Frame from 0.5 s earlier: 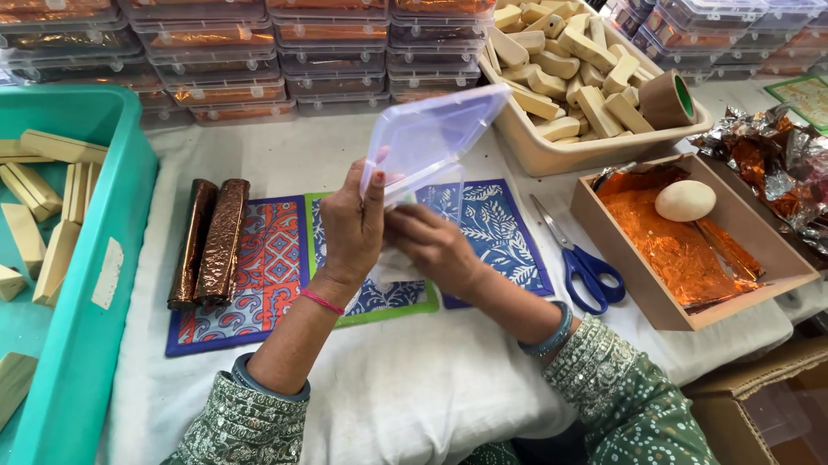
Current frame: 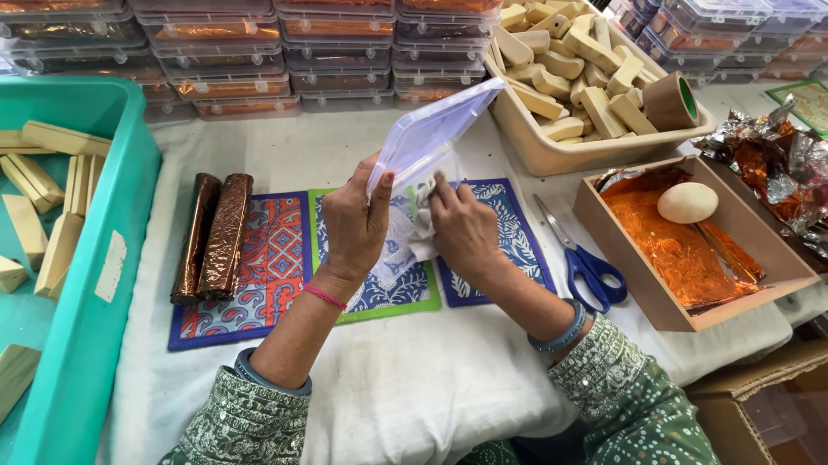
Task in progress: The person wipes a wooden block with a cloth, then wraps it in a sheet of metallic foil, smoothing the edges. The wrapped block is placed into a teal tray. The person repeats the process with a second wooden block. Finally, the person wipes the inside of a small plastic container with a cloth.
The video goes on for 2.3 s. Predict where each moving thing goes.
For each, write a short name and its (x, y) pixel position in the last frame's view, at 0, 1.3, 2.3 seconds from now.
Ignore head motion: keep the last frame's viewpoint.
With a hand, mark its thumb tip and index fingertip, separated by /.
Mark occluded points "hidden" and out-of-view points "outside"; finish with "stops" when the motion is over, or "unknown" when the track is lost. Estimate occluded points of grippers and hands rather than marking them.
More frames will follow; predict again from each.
clear plastic container with hinged lid: (417, 178) (389, 167) (372, 175)
small white wiping cloth: (423, 222) (382, 280) (562, 216)
left hand: (389, 170)/(388, 148) (330, 157)/(353, 144) (301, 144)/(335, 145)
right hand: (438, 219)/(437, 196) (407, 288)/(379, 271) (467, 203)/(467, 193)

